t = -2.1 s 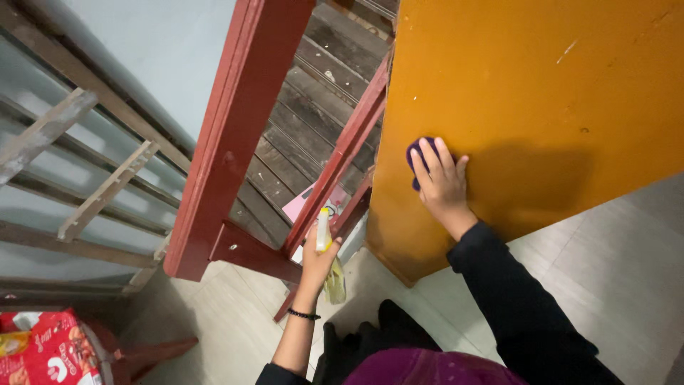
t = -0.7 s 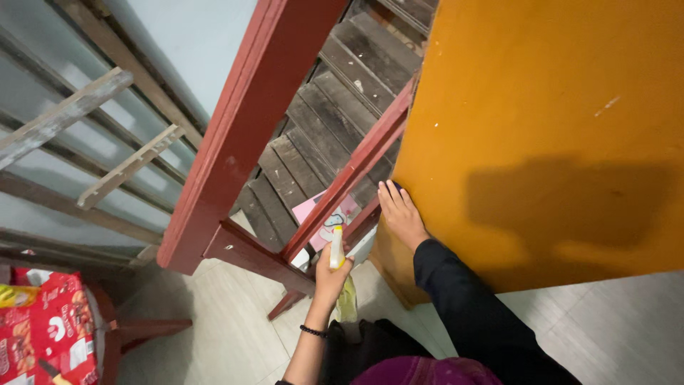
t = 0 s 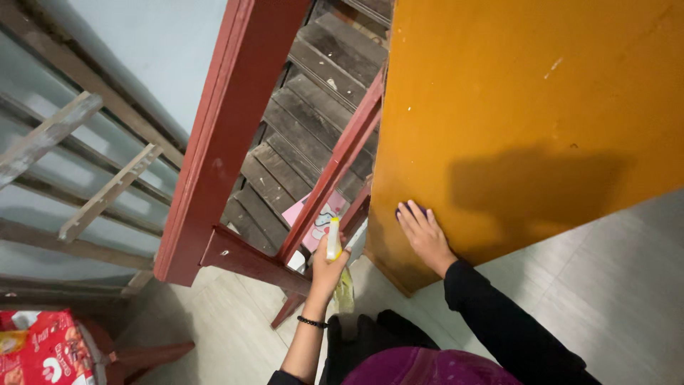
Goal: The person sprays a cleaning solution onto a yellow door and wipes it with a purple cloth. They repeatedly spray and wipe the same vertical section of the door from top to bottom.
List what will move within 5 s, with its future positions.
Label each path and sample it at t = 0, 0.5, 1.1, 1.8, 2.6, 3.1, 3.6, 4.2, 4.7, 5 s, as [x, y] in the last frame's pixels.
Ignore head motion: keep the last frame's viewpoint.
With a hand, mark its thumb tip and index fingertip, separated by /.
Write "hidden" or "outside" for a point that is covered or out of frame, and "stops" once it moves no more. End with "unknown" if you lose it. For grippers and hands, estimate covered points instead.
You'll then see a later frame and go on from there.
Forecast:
purple cloth: [410, 213] [410, 210] [455, 224] [460, 259] [472, 257] [547, 260] [509, 283] [553, 269] [485, 282] [513, 282]
spray bottle with yellow nozzle: [339, 265] [340, 275] [346, 283] [360, 298] [369, 313] [397, 343] [405, 371] [395, 373] [391, 374] [384, 372]
left hand: [349, 250]/[341, 235] [351, 259]/[344, 243] [358, 269]/[354, 254] [375, 284]/[373, 269] [385, 297]/[380, 283] [408, 325]/[402, 309] [417, 349]/[407, 331] [404, 349]/[394, 332] [400, 352]/[388, 332] [392, 349]/[380, 330]
right hand: [409, 231]/[401, 212] [409, 229]/[401, 209] [454, 244]/[446, 219] [453, 268]/[445, 249] [464, 266]/[454, 248] [545, 271]/[536, 255] [500, 294]/[490, 277] [543, 281]/[540, 263] [485, 298]/[475, 280] [507, 295]/[500, 278]

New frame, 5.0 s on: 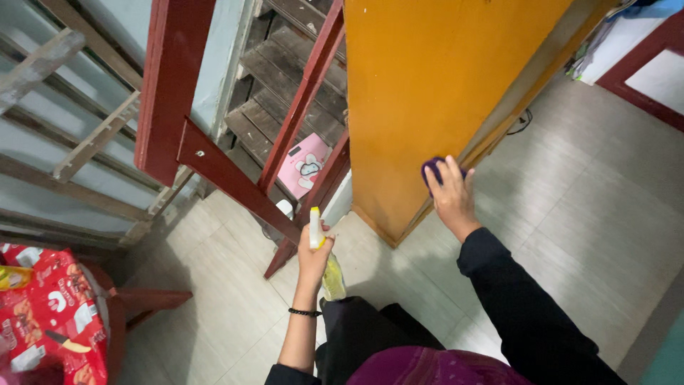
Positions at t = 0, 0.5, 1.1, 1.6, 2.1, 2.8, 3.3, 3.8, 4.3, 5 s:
purple cloth: [439, 173] [418, 152] [430, 163] [420, 150] [405, 151] [378, 149] [361, 104] [358, 128] [359, 105] [374, 142]
spray bottle with yellow nozzle: [325, 257] [337, 255] [341, 255] [342, 241] [324, 203] [303, 180] [298, 172] [296, 169] [300, 164] [313, 161]
left hand: [332, 237]/[323, 223] [344, 236]/[336, 223] [348, 236]/[339, 222] [350, 222]/[338, 208] [331, 186]/[322, 174] [310, 165]/[304, 152] [305, 161]/[300, 148] [305, 160]/[302, 146] [310, 156]/[308, 142] [320, 154]/[319, 139]
right hand: [435, 187]/[427, 170] [413, 164]/[406, 141] [430, 177]/[420, 159] [408, 156]/[401, 135] [394, 161]/[384, 141] [370, 160]/[359, 144] [355, 116]/[342, 97] [349, 137]/[340, 121] [353, 116]/[345, 97] [367, 151]/[361, 136]

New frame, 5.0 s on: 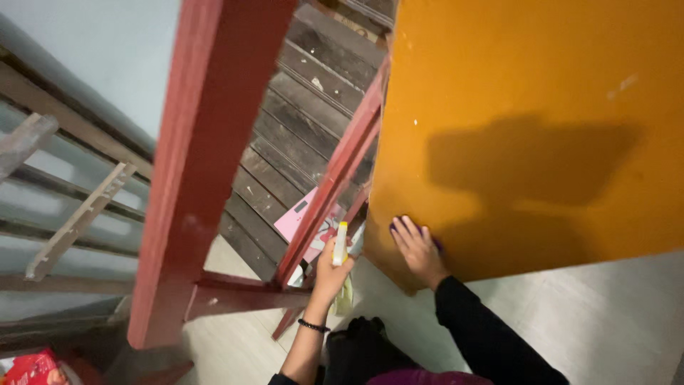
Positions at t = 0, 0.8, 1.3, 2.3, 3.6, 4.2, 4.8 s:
purple cloth: [411, 234] [446, 257] [444, 255] [463, 284] [473, 270] [445, 270] [402, 262]
spray bottle with yellow nozzle: [342, 271] [379, 310] [381, 287] [398, 293] [381, 296] [372, 303] [359, 306]
left hand: [350, 260]/[348, 241] [389, 295]/[384, 277] [396, 273]/[388, 260] [409, 281]/[404, 267] [393, 288]/[388, 270] [383, 293]/[379, 276] [367, 296]/[363, 282]
right hand: [404, 245]/[395, 227] [439, 267]/[428, 249] [434, 260]/[427, 247] [455, 291]/[448, 280] [457, 271]/[460, 260] [436, 269]/[432, 260] [399, 270]/[388, 257]

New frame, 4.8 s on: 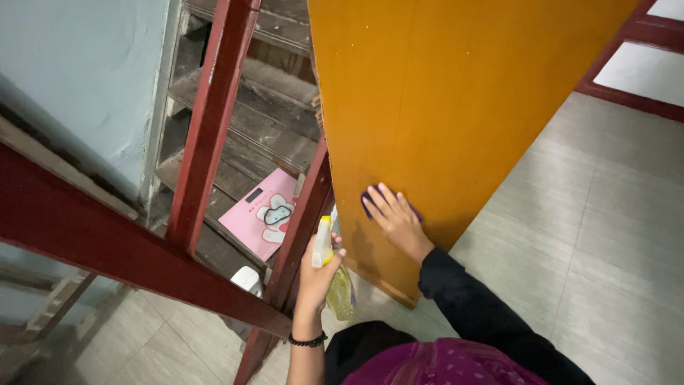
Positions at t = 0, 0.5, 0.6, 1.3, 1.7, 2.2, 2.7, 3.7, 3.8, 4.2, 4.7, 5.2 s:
purple cloth: [387, 205] [407, 157] [407, 139] [372, 176] [384, 114] [347, 169] [341, 112] [350, 132] [346, 131] [346, 187] [357, 197] [364, 186]
spray bottle with yellow nozzle: [333, 271] [327, 267] [325, 265] [320, 267] [327, 259] [304, 256] [297, 253] [301, 257] [302, 257] [305, 262] [308, 262] [316, 261]
left hand: [343, 252]/[336, 235] [338, 250]/[331, 234] [336, 248]/[329, 232] [328, 251]/[322, 236] [334, 241]/[325, 228] [313, 239]/[304, 221] [304, 238]/[294, 220] [309, 242]/[301, 227] [309, 243]/[302, 228] [311, 246]/[304, 231] [315, 246]/[309, 232] [324, 245]/[318, 230]
right hand: [386, 219]/[367, 199] [397, 161]/[387, 140] [398, 146]/[387, 119] [368, 186]/[354, 170] [376, 120]/[364, 97] [341, 180]/[325, 164] [329, 119]/[311, 97] [340, 145]/[322, 122] [338, 148]/[319, 125] [329, 197]/[317, 181] [353, 210]/[337, 194] [355, 194]/[343, 180]

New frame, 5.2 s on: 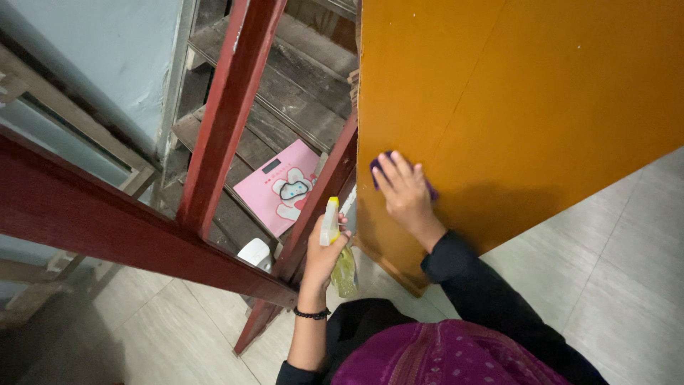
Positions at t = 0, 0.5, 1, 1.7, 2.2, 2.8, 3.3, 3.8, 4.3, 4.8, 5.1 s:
purple cloth: [399, 176] [403, 220] [450, 210] [420, 246] [426, 238] [434, 236] [421, 194] [497, 222] [464, 190] [530, 214] [558, 210]
spray bottle with yellow nozzle: [338, 250] [343, 258] [359, 255] [407, 264] [427, 261] [449, 268] [513, 272] [573, 291] [581, 309] [587, 328] [589, 331]
left hand: [348, 234]/[343, 218] [350, 243]/[344, 223] [366, 236]/[345, 218] [401, 238]/[387, 211] [389, 263]/[399, 206] [436, 238]/[426, 215] [420, 183]/[395, 162] [498, 227]/[497, 208] [481, 189]/[437, 164] [543, 220]/[526, 191] [571, 217]/[574, 201]
right hand: [387, 184]/[376, 167] [398, 233]/[387, 216] [445, 219]/[431, 201] [411, 255]/[414, 222] [409, 257]/[427, 209] [441, 269]/[445, 228] [527, 272]/[519, 223] [600, 293]/[572, 237] [613, 301]/[578, 253] [628, 320]/[585, 267] [629, 326]/[588, 272]

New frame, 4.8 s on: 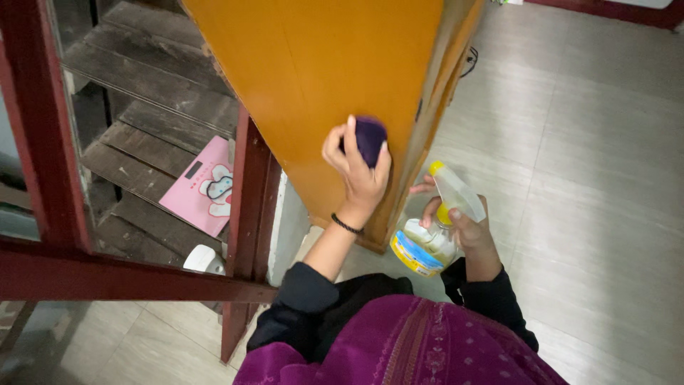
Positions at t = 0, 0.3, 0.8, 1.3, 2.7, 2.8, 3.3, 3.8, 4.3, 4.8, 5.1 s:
purple cloth: [366, 142] [382, 131] [388, 159] [386, 156] [331, 173] [325, 165] [297, 129] [307, 173] [262, 136] [288, 174] [257, 139]
spray bottle with yellow nozzle: [434, 228] [440, 231] [448, 232] [452, 232] [397, 219] [393, 218] [375, 214] [359, 214] [352, 213] [344, 216] [340, 218]
left hand: [384, 146]/[349, 122] [403, 136]/[381, 118] [409, 160]/[384, 144] [410, 155]/[383, 144] [344, 171]/[325, 158] [337, 164]/[316, 150] [311, 126]/[278, 112] [304, 164]/[274, 162] [259, 129]/[227, 125] [278, 162]/[258, 157] [251, 131]/[224, 123]
right hand: [453, 209]/[429, 177] [458, 214]/[437, 181] [460, 212]/[444, 183] [465, 214]/[447, 183] [391, 200]/[383, 178] [387, 199]/[378, 178] [364, 200]/[356, 180] [347, 202]/[340, 183] [339, 200]/[333, 181] [332, 203]/[324, 184] [327, 205]/[321, 186]

